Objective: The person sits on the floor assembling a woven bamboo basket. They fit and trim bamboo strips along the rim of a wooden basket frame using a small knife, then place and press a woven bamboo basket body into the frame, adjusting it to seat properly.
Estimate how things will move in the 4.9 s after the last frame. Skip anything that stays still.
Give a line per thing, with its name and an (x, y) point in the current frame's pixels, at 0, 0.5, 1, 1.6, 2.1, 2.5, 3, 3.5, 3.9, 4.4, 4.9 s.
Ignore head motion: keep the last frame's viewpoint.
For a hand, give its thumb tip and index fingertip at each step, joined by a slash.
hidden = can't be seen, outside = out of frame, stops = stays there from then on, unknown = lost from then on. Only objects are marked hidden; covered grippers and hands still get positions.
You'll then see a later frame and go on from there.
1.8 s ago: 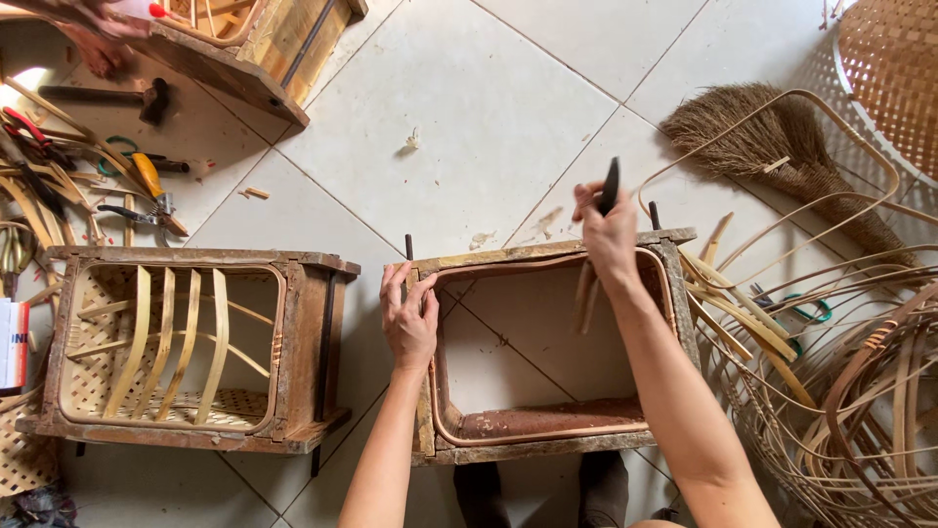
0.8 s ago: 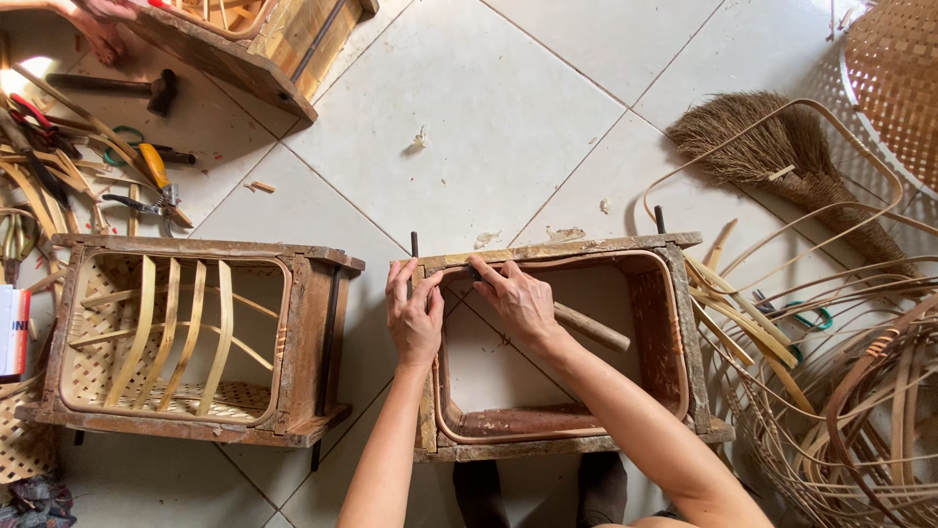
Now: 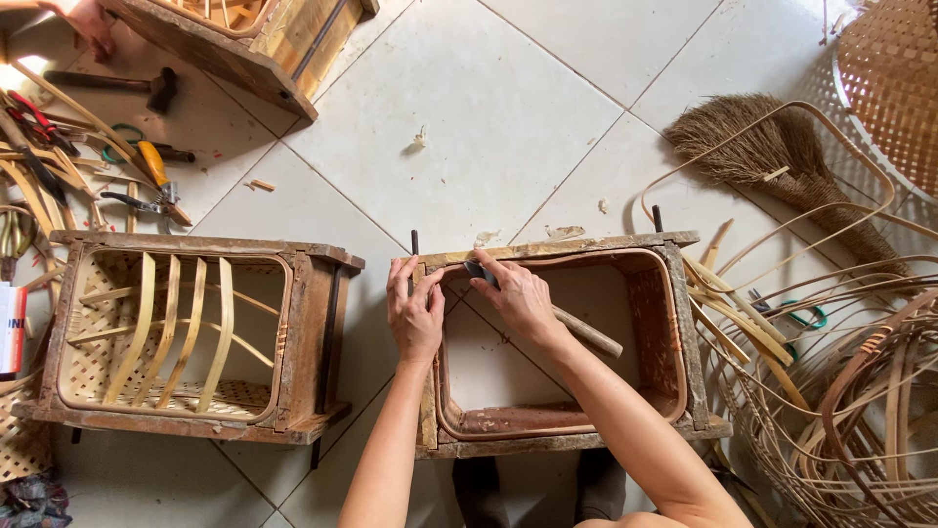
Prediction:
small knife with wooden handle: (551, 309) (552, 311) (553, 311) (558, 313) (562, 315) (599, 321) (674, 348) (687, 401) (689, 408) stops
thin pale shaving: (566, 232) (566, 232) (566, 232) (566, 232) (566, 232) (566, 232) (566, 232) (566, 232) (566, 232) (559, 224) (522, 195)
right hand: (473, 282)/(478, 247) (475, 281)/(475, 251) (475, 282)/(475, 254) (482, 268)/(479, 250) (483, 272)/(483, 248) (556, 228)/(547, 213) (673, 284)/(635, 278) (677, 334)/(641, 332) (678, 342)/(644, 340) (685, 346)/(652, 344) (688, 347)/(653, 344)

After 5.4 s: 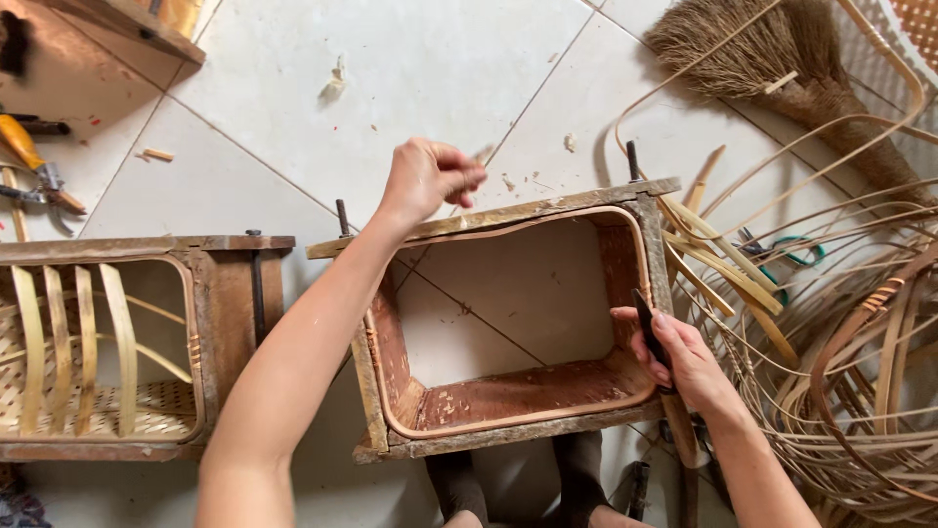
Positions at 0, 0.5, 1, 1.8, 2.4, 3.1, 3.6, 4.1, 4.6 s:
small knife with wooden handle: (667, 384) (657, 381) (667, 266) (622, 232) (616, 237) (612, 286) (741, 86) hidden hidden
rectangular wooden basket frame: (510, 323) (510, 323) (510, 323) (510, 323) (510, 323) (510, 323) (510, 323) (495, 336) (490, 339)
thin pale shaving: (481, 157) outside (554, 190) (558, 247) (550, 209) (568, 178) (578, 160) hidden hidden
left hand: (474, 167)/(472, 171) outside (522, 189)/(545, 147) (538, 237)/(562, 212) (545, 230)/(536, 188) (508, 254)/(511, 217) (497, 315)/(499, 285) (491, 240)/(486, 211) (450, 379)/(448, 344)
right hand: (657, 317)/(621, 311) (618, 331)/(604, 333) (629, 254)/(630, 232) (575, 220)/(582, 204) (564, 235)/(584, 177) (571, 284)/(546, 265) (672, 27)/(676, 20) (729, 386)/(712, 379) (706, 439)/(709, 429)

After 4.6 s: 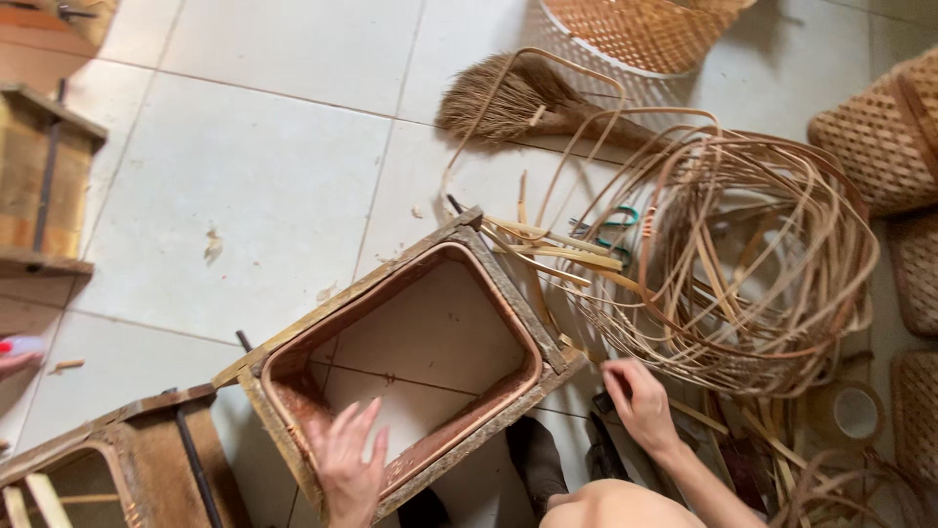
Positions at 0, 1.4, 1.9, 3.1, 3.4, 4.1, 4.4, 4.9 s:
rectangular wooden basket frame: (402, 374) (419, 358) (395, 357) stops
reddish-brown bamboo rim hoop: (755, 249) (755, 249) (755, 249) (506, 239) (447, 278) (455, 192) (446, 295) (419, 300)
left hand: (382, 424)/(363, 392) (292, 457)/(284, 442) (267, 421)/(260, 403) (415, 423)/(414, 401) (398, 411)/(411, 401) (328, 431)/(290, 413) (360, 460)/(355, 441) (382, 486)/(347, 454)
right hand: (607, 378)/(607, 369) (546, 312)/(530, 288) (562, 299)/(551, 285) (549, 391)/(520, 378) (494, 401)/(461, 371) (446, 390)/(390, 390) (475, 421)/(438, 427) (447, 410)/(412, 421)

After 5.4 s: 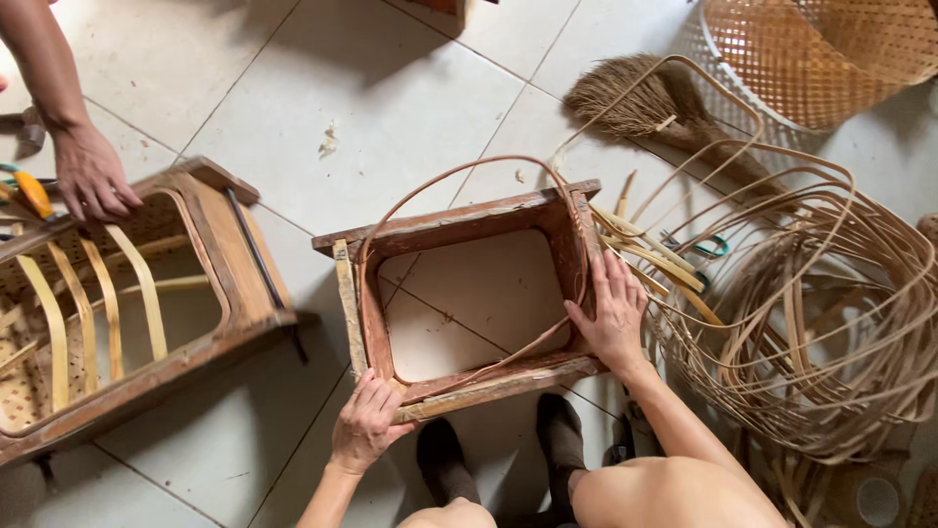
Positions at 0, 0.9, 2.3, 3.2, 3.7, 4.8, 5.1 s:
rectangular wooden basket frame: (469, 302) (469, 302) (469, 302) (469, 302) (453, 316) (474, 316) (478, 300)
reddish-brown bamboo rim hoop: (475, 279) (477, 295) (472, 293) (473, 311) (458, 310) (476, 309) (488, 300)
left hand: (409, 429)/(401, 388) (417, 417)/(398, 399) (416, 422)/(401, 392) (366, 262)/(340, 255) (444, 249)/(439, 239) (473, 252)/(460, 234) (427, 379)/(416, 363)
right hand: (566, 307)/(591, 260) (589, 344)/(596, 311) (469, 205)/(449, 192) (470, 243)/(456, 232) (529, 237)/(519, 201) (632, 266)/(619, 228) (756, 392)/(733, 348)

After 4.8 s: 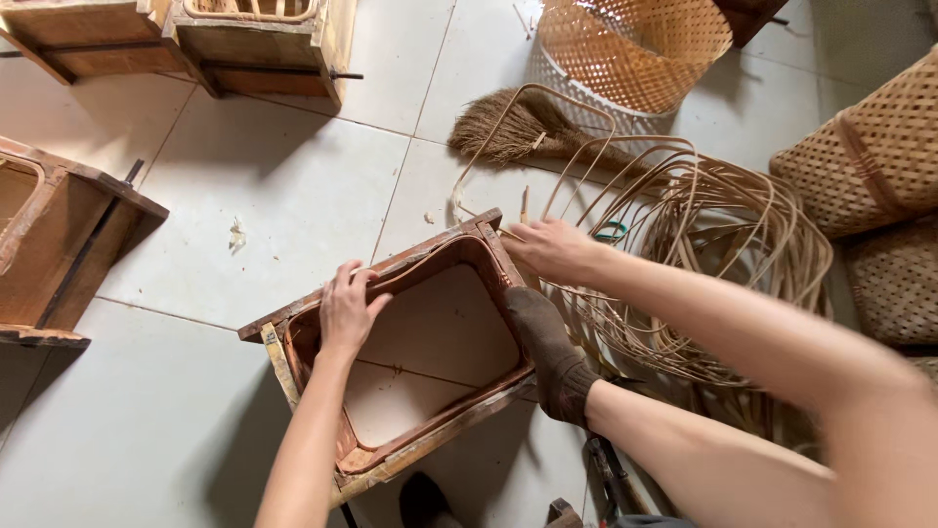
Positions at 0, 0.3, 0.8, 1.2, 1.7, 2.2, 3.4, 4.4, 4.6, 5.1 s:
rectangular wooden basket frame: (403, 356) (403, 341) (415, 342) (426, 361) (426, 361) (426, 361) (401, 321) (414, 403) stops
reddish-brown bamboo rim hoop: (403, 349) (409, 337) (409, 337) (423, 355) (427, 358) (424, 352) (419, 400) stops
woven bamboo basket body: hidden hidden hidden hidden hidden hidden outside outside (73, 331) (340, 332)
left hand: (388, 297)/(371, 284) (375, 433)/(360, 421) (390, 471)/(367, 451) (417, 297)/(386, 263) (426, 291)/(398, 274) (468, 494)/(456, 446) (326, 441)/(301, 421) outside outside (387, 525)/(367, 444)
right hand: (529, 266)/(508, 237) (658, 342)/(629, 311) (546, 380)/(535, 364) (487, 282)/(494, 235) (501, 290)/(501, 243) (518, 455)/(483, 423) (459, 382)/(431, 366) (480, 344)/(459, 322) (557, 262)/(535, 240) (416, 244)/(376, 204)

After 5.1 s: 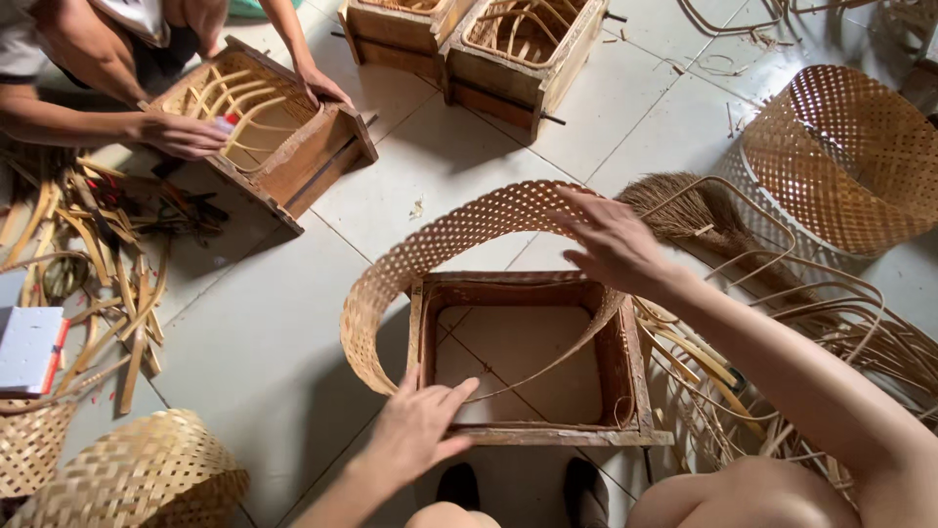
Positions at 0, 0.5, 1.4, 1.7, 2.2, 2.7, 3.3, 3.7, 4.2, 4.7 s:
woven bamboo basket body: (487, 290) (474, 337) (485, 346) (485, 340) (450, 363) (531, 380) (522, 398) (525, 393) (513, 393) (512, 398)
left hand: (455, 448)/(468, 380) (417, 440)/(434, 427) (464, 334)/(469, 306) (465, 331)/(467, 309) (257, 349)/(264, 317) (417, 377)/(410, 344) (444, 368)/(417, 365) (481, 409)/(480, 345) (491, 392)/(503, 375) (509, 398)/(516, 388)
right hand: (569, 253)/(555, 211) (493, 264)/(485, 257) (502, 344)/(501, 333) (499, 345)/(494, 332) (492, 351)/(470, 345) (555, 372)/(530, 353) (514, 389)/(510, 373) (507, 390)/(506, 375) (592, 383)/(575, 345) (619, 423)/(616, 385)

